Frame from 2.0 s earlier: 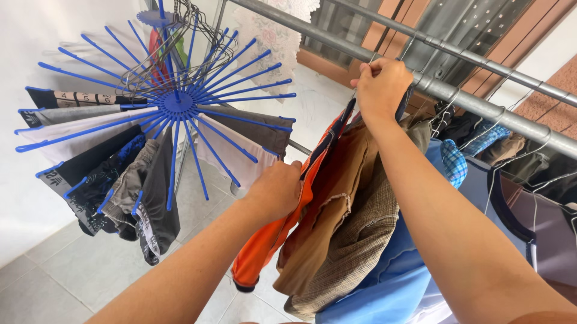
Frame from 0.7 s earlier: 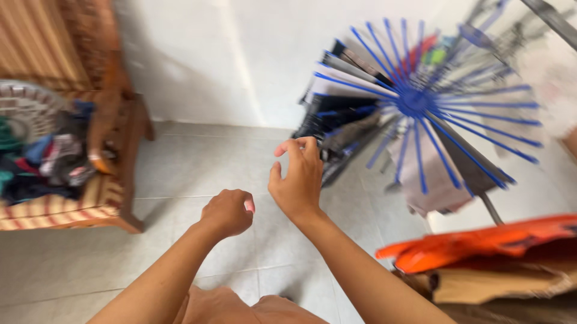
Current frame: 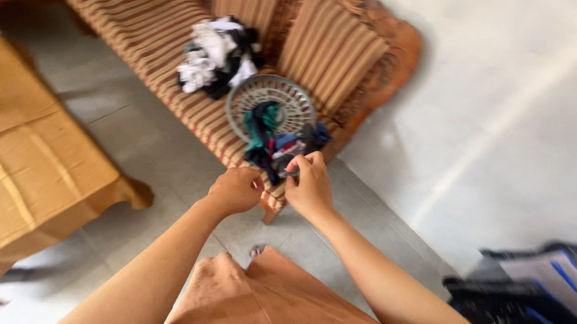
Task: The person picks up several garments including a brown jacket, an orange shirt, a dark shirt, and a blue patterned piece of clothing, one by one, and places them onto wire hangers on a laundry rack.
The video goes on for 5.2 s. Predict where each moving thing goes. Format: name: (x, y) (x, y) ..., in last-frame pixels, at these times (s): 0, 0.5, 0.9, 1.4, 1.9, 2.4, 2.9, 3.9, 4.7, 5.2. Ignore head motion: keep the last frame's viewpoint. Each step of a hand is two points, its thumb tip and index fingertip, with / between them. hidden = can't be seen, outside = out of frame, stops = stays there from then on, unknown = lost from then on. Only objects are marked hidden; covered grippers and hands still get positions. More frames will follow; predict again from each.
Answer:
teal shirt with navy sleeves: (261, 135) (261, 135) (261, 135) (231, 109) (270, 97) (370, 176) (430, 240) (565, 264) outside outside
left hand: (256, 192)/(261, 190) (211, 152)/(211, 154) (211, 144)/(214, 144) (225, 124)/(225, 116) (257, 52)/(269, 41) (355, 118)/(365, 125) (463, 194)/(469, 191) outside outside outside
right hand: (289, 178)/(292, 171) (258, 172)/(258, 169) (266, 157)/(262, 159) (249, 103)/(245, 97) (338, 44)/(345, 29) (448, 191)/(440, 163) (551, 309)/(526, 281) outside outside outside

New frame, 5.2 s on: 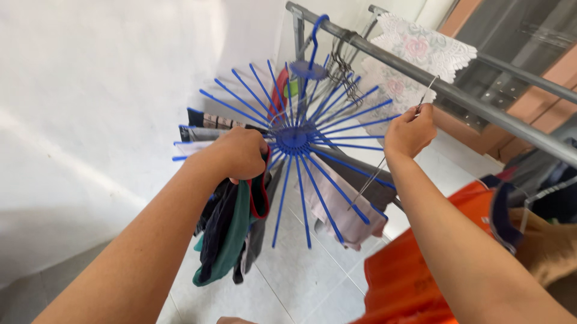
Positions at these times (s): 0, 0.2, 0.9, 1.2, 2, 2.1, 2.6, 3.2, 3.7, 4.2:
teal shirt with navy sleeves: (230, 221) (235, 238) (235, 296) (219, 294) (232, 274) (224, 276) (211, 284) (218, 256) (231, 250) (308, 248)
thin wire hanger: (397, 144) (413, 146) (358, 170) (309, 174) (309, 195) (295, 194) (255, 180) (303, 177) (310, 171) (375, 155)
left hand: (252, 162)/(261, 161) (247, 174)/(258, 175) (234, 216)/(256, 205) (233, 230)/(256, 212) (171, 215)/(213, 208) (194, 218)/(222, 208) (198, 231)/(209, 175) (114, 186)/(114, 187) (107, 200)/(112, 191) (319, 198)/(298, 204)
right hand: (414, 108)/(414, 110) (437, 111)/(432, 114) (395, 144)/(387, 150) (344, 155)/(345, 154) (309, 174)/(321, 181) (298, 169)/(309, 173) (250, 176)/(250, 174) (304, 163)/(309, 157) (310, 157)/(314, 155) (375, 137)/(376, 133)

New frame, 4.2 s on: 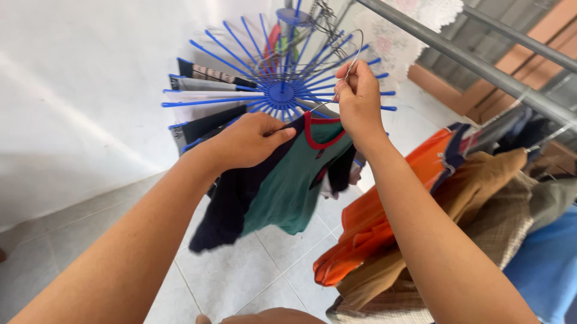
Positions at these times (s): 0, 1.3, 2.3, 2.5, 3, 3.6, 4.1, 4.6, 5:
teal shirt with navy sleeves: (284, 180) (425, 131) (482, 105) (474, 114) (458, 123) (454, 138) (453, 132) (449, 107) (449, 107)
thin wire hanger: (338, 99) (477, 97) (514, 77) (507, 85) (503, 91) (504, 104) (511, 97) hidden hidden
left hand: (292, 134)/(274, 144) (461, 113)/(455, 101) (425, 93)/(417, 88) (432, 97)/(424, 92) (442, 101)/(435, 94) (436, 107)/(429, 99) (429, 106)/(423, 100) (378, 115)/(381, 118) (310, 134)/(313, 144)
right hand: (338, 83)/(339, 79) (470, 105)/(465, 106) (496, 103)/(502, 90) (490, 108)/(498, 100) (481, 112)/(488, 106) (484, 117)/(493, 118) (475, 121)/(495, 126) (390, 114)/(406, 100) (312, 135)/(314, 124)

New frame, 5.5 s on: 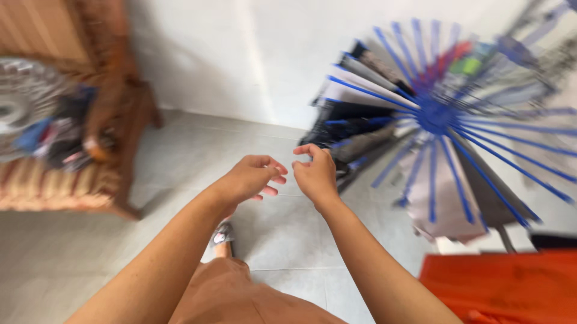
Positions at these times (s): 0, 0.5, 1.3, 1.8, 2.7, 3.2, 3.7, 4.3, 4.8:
red and grey patterned garment: (68, 135) (68, 135) (68, 135) (93, 179) outside outside (135, 171) (279, 181) (336, 183)
left hand: (279, 171)/(285, 174) (68, 224)/(86, 222) outside outside outside (45, 81)/(73, 84) (154, 105)/(185, 127) (270, 97)/(297, 111) (332, 104)/(351, 120)
right hand: (295, 164)/(297, 153) (120, 202)/(116, 192) (86, 178)/(91, 177) (112, 172)/(122, 172) outside (120, 127)/(125, 127) (188, 232)/(177, 228) (390, 264)/(363, 236) (409, 229)/(403, 228)

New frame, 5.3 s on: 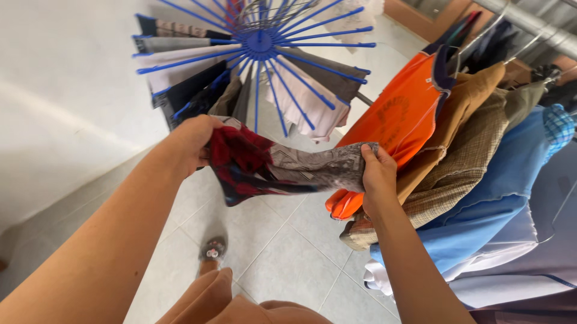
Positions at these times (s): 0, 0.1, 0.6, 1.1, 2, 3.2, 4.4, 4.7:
red and grey patterned garment: (284, 167) (299, 163) (406, 157) (374, 165) (338, 165) (314, 143) (314, 119) (311, 126)
left hand: (221, 124)/(234, 128) (246, 121)/(256, 128) (361, 114)/(364, 118) (342, 140)/(340, 144) (305, 145)/(303, 149) (277, 110)/(273, 112) (308, 128)/(302, 126) (306, 133)/(300, 131)
right hand: (367, 146)/(357, 148) (381, 143)/(372, 146) (499, 151)/(493, 144) (419, 157)/(423, 151) (388, 167)/(384, 167) (355, 172)/(357, 168) (332, 156)/(337, 159) (329, 164)/(337, 168)

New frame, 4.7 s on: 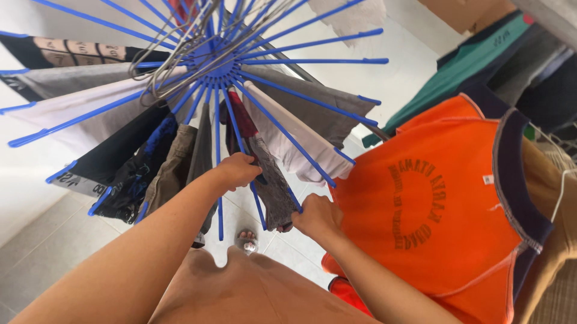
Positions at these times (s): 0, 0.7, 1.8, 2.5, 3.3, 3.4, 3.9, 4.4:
red and grey patterned garment: (263, 167) (249, 176) stops
left hand: (261, 169)/(254, 161) (111, 303)/(123, 285) unknown
right hand: (296, 216)/(308, 218) (196, 288)/(203, 297) outside outside unknown

